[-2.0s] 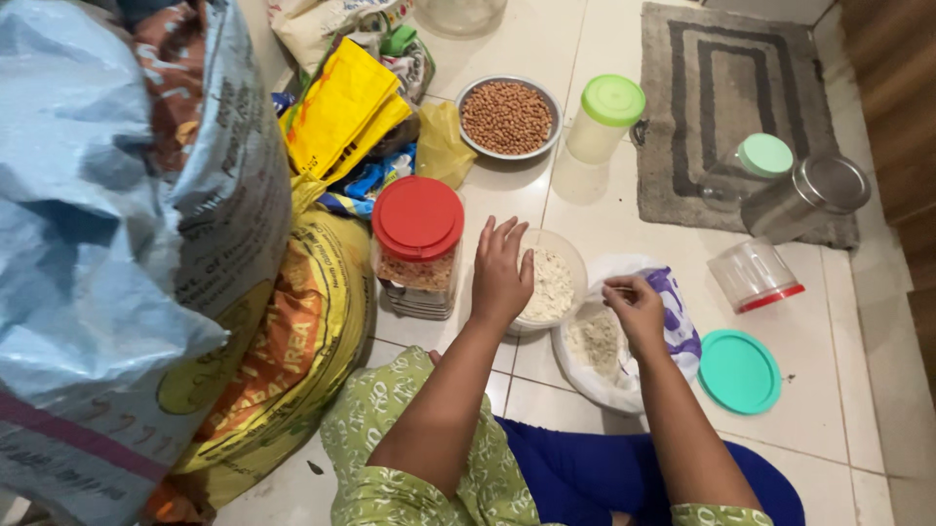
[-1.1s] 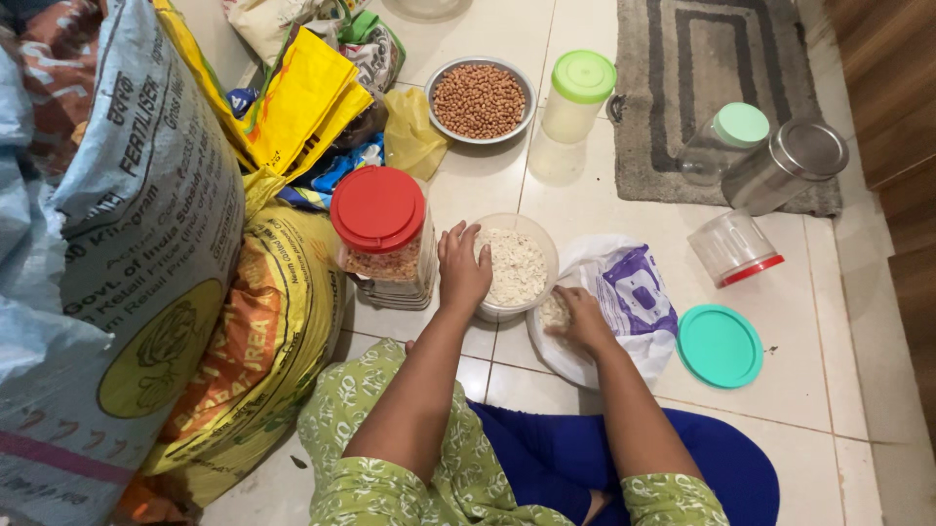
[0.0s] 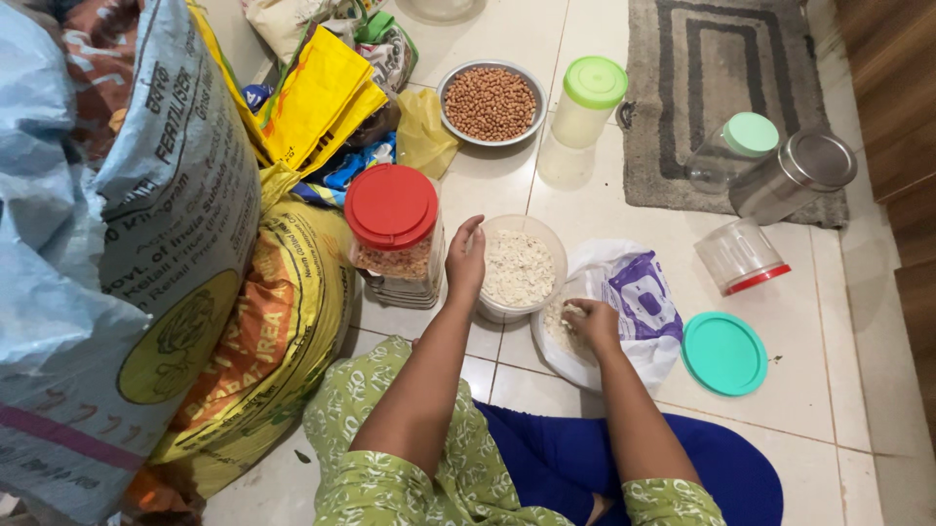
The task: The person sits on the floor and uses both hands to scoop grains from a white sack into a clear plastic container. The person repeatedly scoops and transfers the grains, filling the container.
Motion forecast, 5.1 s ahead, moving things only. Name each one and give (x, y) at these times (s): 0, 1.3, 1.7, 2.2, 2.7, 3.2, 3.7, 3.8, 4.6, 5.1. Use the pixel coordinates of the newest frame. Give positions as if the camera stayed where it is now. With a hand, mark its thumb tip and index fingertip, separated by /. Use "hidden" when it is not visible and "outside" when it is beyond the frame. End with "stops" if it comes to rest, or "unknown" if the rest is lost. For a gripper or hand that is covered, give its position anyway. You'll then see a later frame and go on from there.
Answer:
left hand: (479, 230)/(481, 219) (466, 237)/(463, 221) (556, 295)/(530, 268) (561, 328)/(545, 316) (552, 317)/(537, 309) (559, 313)/(544, 304) (584, 293)/(583, 280) (583, 296)/(580, 284) (566, 320)/(565, 308) (584, 325)/(578, 305)
right hand: (566, 317)/(570, 304) (599, 291)/(603, 285) (593, 334)/(592, 326) (602, 349)/(595, 339) (604, 380)/(594, 354) (587, 294)/(589, 278) (602, 294)/(590, 283) (607, 296)/(593, 283) (581, 301)/(565, 289) (598, 300)/(586, 286)

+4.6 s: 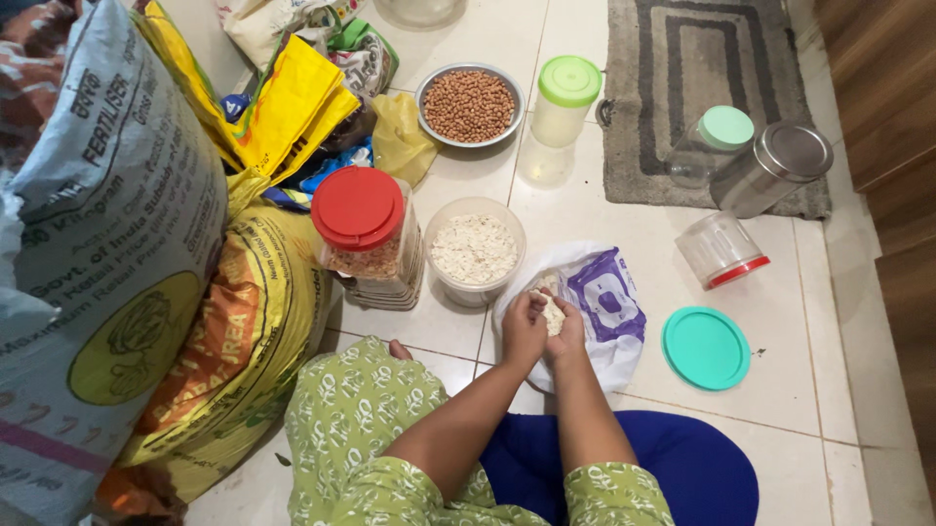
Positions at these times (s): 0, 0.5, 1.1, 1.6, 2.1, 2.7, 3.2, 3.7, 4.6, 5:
left hand: (537, 314)/(536, 302) (554, 318)/(548, 299) (437, 246)/(438, 234) (437, 241)/(441, 228) (444, 241)/(440, 228) (542, 311)/(549, 286) (543, 309)/(544, 280) (533, 319)/(539, 300) (534, 317)/(519, 306) (562, 305)/(562, 289)
right hand: (556, 296)/(539, 284) (572, 294)/(559, 280) (560, 230)/(549, 218) (476, 205)/(470, 207) (473, 241)/(466, 224) (574, 292)/(576, 278) (561, 271)/(563, 261) (578, 289)/(575, 275) (549, 308)/(549, 296) (576, 300)/(569, 286)

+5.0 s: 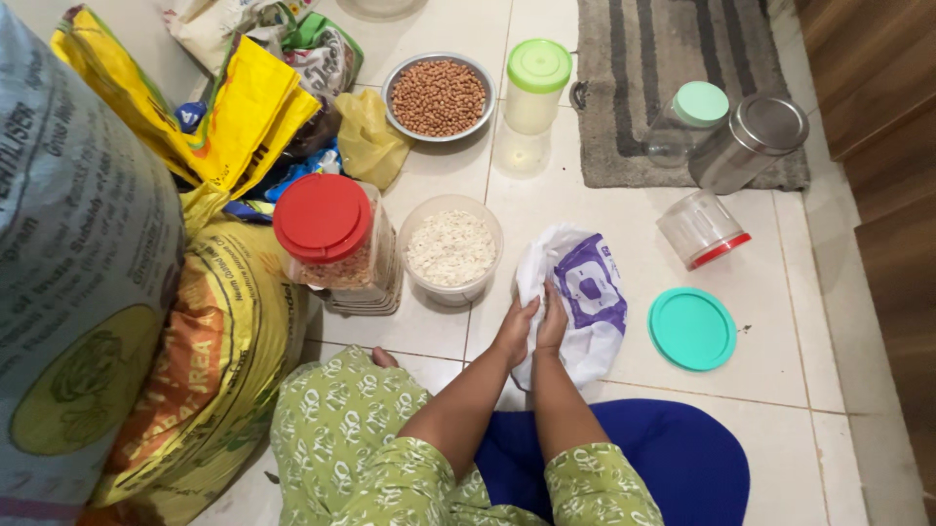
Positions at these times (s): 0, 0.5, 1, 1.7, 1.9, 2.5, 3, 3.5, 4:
white plastic sack with purple print: (573, 304) (562, 300) (554, 311) (547, 306) (545, 309) (556, 300) (572, 286) (565, 287) (553, 283)
left hand: (538, 296)/(537, 280) (507, 294)/(494, 277) (498, 310)/(479, 288) (498, 317)/(488, 301) (498, 316)/(480, 298) (512, 321)/(498, 311) (561, 292)/(559, 280) (544, 286)/(540, 275) (522, 279)/(508, 264)
right hand: (552, 289)/(545, 275) (572, 290)/(564, 270) (563, 286)/(553, 264) (447, 204)/(432, 193) (492, 220)/(486, 206) (538, 304)/(537, 294) (581, 285)/(573, 267) stops

